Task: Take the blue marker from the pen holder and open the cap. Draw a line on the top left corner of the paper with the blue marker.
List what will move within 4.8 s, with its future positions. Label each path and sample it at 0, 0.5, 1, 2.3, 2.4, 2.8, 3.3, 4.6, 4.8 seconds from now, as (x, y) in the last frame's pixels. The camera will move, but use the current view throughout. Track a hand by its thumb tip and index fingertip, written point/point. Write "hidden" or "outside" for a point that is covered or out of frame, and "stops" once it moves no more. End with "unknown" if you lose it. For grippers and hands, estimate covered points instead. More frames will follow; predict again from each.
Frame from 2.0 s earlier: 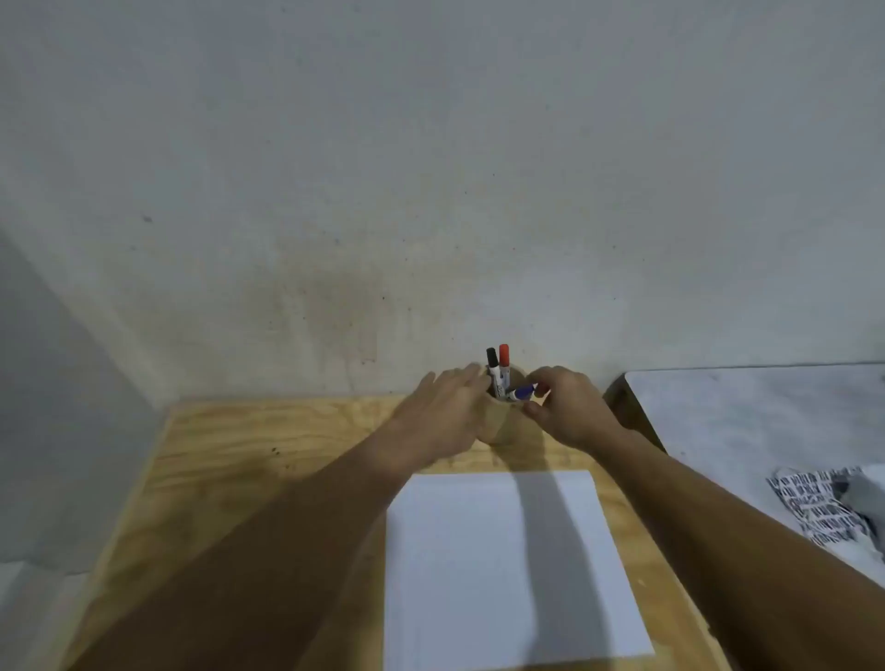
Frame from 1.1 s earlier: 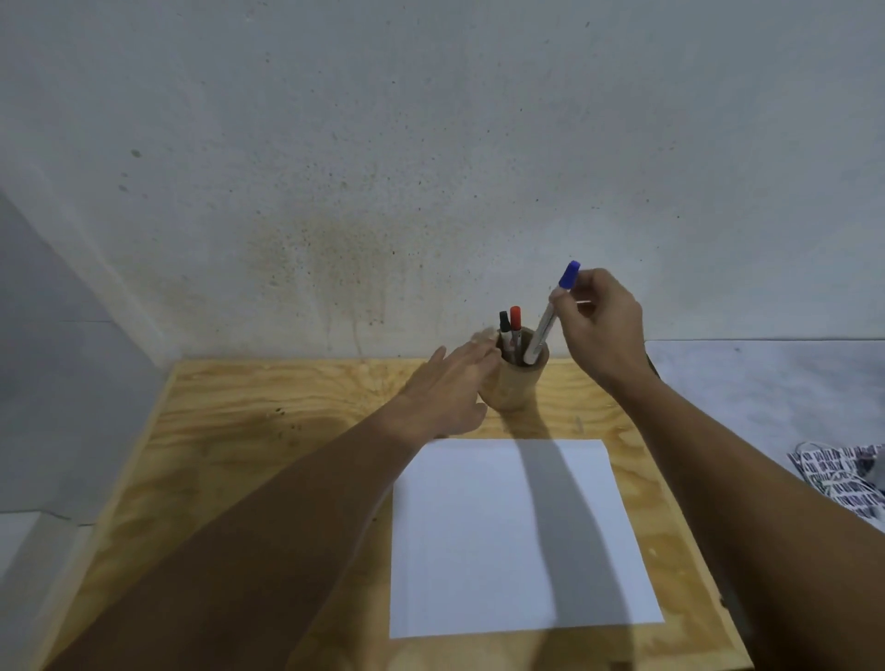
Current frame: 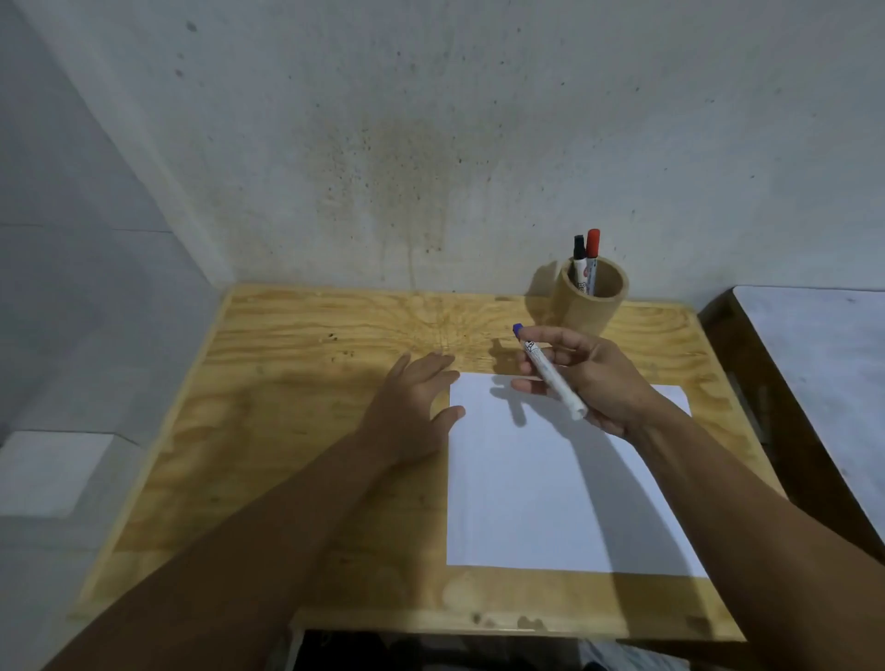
blue marker with white barrel: (552, 376) (546, 309) (517, 341) (543, 345) (545, 347) (543, 348) (552, 348) (516, 344) (513, 347)
blue marker cap: (519, 331) (489, 360) (457, 384) (393, 365) (393, 370) stops
left hand: (456, 415)/(453, 381) (465, 408)/(454, 367) (459, 389)/(449, 360) (394, 364)/(394, 353) (394, 365)/(397, 358) (395, 354)/(414, 348) (469, 419)/(454, 394) stops
right hand: (535, 382)/(517, 345) (506, 332)/(499, 344) (477, 362)/(478, 364) (505, 350)/(506, 354) (507, 350)/(509, 356) (506, 350)/(508, 357) (514, 345)/(514, 353) (475, 363)/(479, 359) (473, 367)/(479, 364)

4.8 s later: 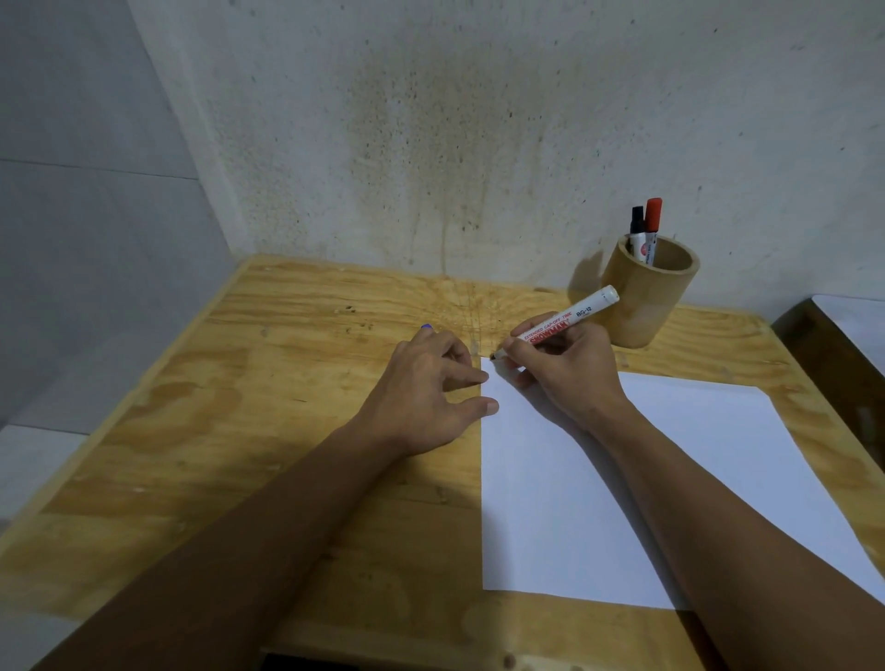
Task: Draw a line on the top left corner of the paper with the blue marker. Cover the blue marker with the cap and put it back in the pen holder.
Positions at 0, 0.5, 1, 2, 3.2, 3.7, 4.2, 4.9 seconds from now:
blue marker with white barrel: (560, 321) (557, 325) (556, 325) (580, 317) (588, 288) (605, 280) (621, 274) (681, 212)
blue marker cap: (426, 329) (426, 329) (426, 329) (426, 329) (488, 307) (515, 297) (536, 296) (662, 299)
left hand: (501, 399)/(491, 371) (500, 399)/(492, 371) (500, 399)/(492, 370) (444, 340)/(425, 305) (479, 313)/(481, 304) (507, 301)/(510, 295) (527, 297)/(527, 292) (535, 327)/(516, 306)
right hand: (511, 342)/(517, 342) (507, 346)/(514, 346) (505, 345)/(511, 346) (533, 324)/(529, 332) (544, 290)/(549, 292) (562, 282)/(556, 287) (573, 272)/(562, 287) (671, 250)/(646, 251)

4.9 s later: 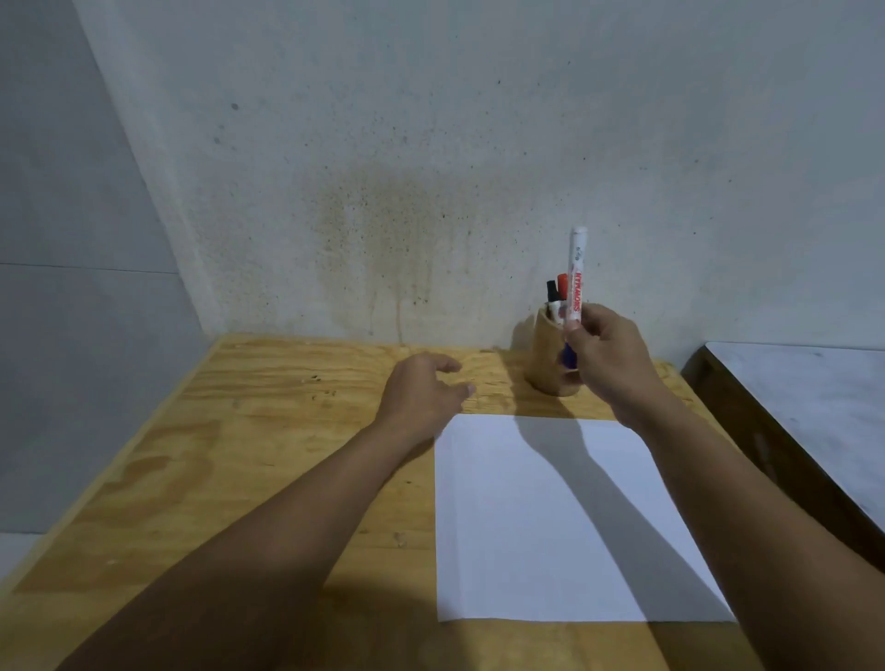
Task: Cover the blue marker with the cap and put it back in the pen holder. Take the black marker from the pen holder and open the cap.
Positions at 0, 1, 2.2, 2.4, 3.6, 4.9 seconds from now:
blue marker with white barrel: (575, 288) (602, 297) hidden hidden (574, 312) (574, 312)
blue marker cap: (568, 356) (629, 250) hidden hidden (574, 287) (574, 287)
black marker with white barrel: (556, 311) (556, 311) (556, 311) (555, 316) (638, 297) (537, 328)
black marker cap: (552, 291) (552, 291) (552, 291) (552, 291) (573, 250) hidden
left hand: (476, 385)/(459, 368) (569, 319)/(554, 315) (565, 317)/(542, 304) (567, 316)/(544, 306) (542, 269)/(535, 261) (480, 363)/(482, 378)
right hand: (571, 317)/(555, 318) (614, 263)/(621, 251) (574, 281)/(555, 258) (565, 286)/(543, 274) (587, 267)/(560, 238) (496, 344)/(498, 354)

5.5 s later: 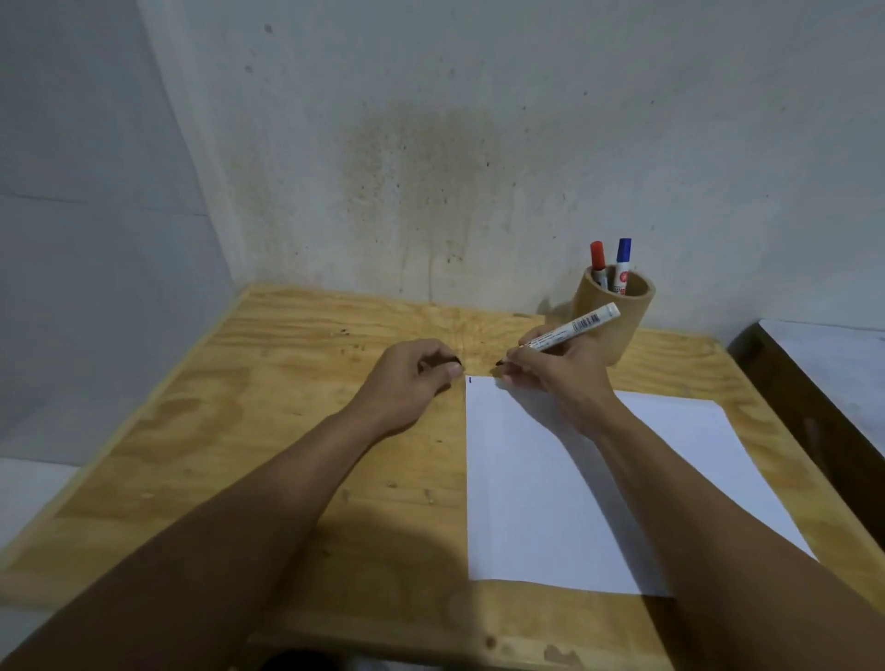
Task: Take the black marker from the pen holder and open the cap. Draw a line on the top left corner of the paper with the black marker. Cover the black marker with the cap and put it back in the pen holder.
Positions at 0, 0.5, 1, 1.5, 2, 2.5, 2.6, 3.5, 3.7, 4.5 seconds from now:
black marker with white barrel: (566, 332) (541, 347) (537, 349) (539, 350) (551, 345) (557, 310) (557, 307) (583, 302) (626, 280) (674, 266)
black marker cap: (455, 361) (461, 371) (461, 370) (461, 370) (459, 367) (458, 343) (467, 342) (514, 335) (567, 330) (736, 220)
left hand: (457, 365)/(460, 368) (461, 375)/(468, 373) (461, 372)/(465, 374) (461, 373)/(465, 374) (459, 373)/(464, 373) (461, 352)/(464, 337) (468, 351)/(472, 336) (508, 345)/(504, 337) (544, 357)/(535, 333) (566, 344)/(601, 295)
right hand: (510, 358)/(515, 350) (493, 368)/(503, 367) (489, 368)/(497, 367) (489, 372)/(497, 371) (499, 357)/(507, 357) (516, 323)/(520, 318) (517, 320)/(520, 316) (531, 322)/(534, 325) (584, 290)/(575, 296) (691, 244)/(703, 228)

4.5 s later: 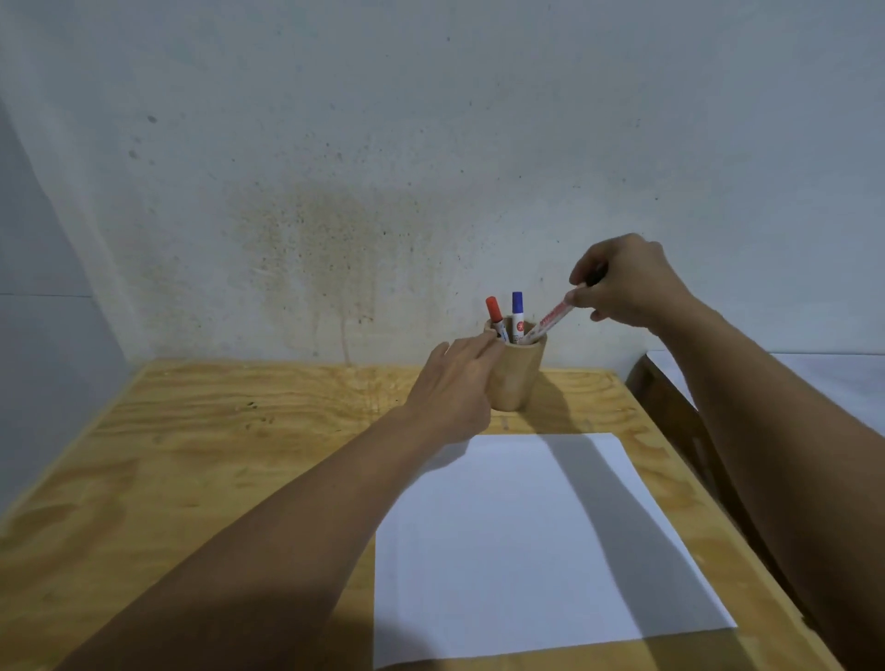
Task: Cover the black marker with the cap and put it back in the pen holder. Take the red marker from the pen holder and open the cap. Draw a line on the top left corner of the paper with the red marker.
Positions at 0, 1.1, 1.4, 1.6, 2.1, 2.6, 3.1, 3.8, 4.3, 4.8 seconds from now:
black marker with white barrel: (555, 317) (538, 329) stops
black marker cap: (596, 275) (553, 304) (543, 310) stops
red marker with gray barrel: (501, 332) (497, 327) (507, 289) (546, 267) (506, 371) (489, 376) (470, 383) (449, 411) stops
red marker cap: (494, 309) (492, 307) (520, 238) (514, 208) (436, 365) (347, 404) (337, 414) (345, 429) stops
left hand: (470, 397)/(498, 347) (464, 397)/(496, 336) (469, 404)/(499, 335) (478, 382)/(494, 327) (437, 384)/(439, 351) (356, 405)/(361, 414) (345, 417)/(355, 411) (384, 448)/(374, 431) stops
right hand: (565, 297)/(574, 282) (496, 314)/(489, 302) (515, 242)/(514, 237) (521, 213)/(511, 201) (466, 373)/(466, 361) (472, 379)/(475, 371) (433, 398)/(428, 381) (407, 427)/(415, 423) stops

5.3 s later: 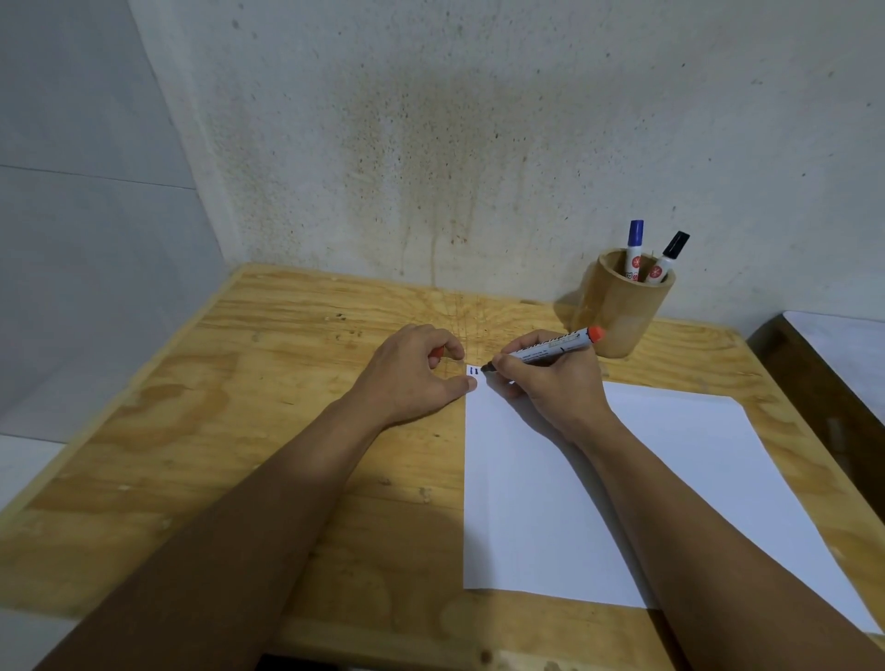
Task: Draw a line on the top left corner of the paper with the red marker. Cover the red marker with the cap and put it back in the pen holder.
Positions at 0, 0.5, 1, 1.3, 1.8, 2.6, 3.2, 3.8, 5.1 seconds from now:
red marker with gray barrel: (548, 349) (548, 350) (553, 348) (555, 349) (555, 350) (548, 352) (578, 335) (588, 300) (635, 282)
red marker cap: (437, 353) (440, 350) (429, 331) (443, 328) (459, 330) (459, 330) (459, 330) (459, 321) (546, 303)
left hand: (477, 377)/(468, 354) (477, 379)/(467, 343) (427, 337)/(439, 317) (444, 335)/(451, 321) (455, 346)/(443, 297) (477, 380)/(424, 317) (477, 379)/(425, 316) (469, 330)/(462, 313) (540, 308)/(541, 307)
right hand: (499, 359)/(505, 361) (500, 359)/(507, 361) (505, 357)/(512, 360) (507, 357)/(512, 359) (505, 359)/(511, 360) (500, 363)/(506, 365) (529, 327)/(533, 338) (551, 306)/(566, 302) (590, 289)/(594, 294)

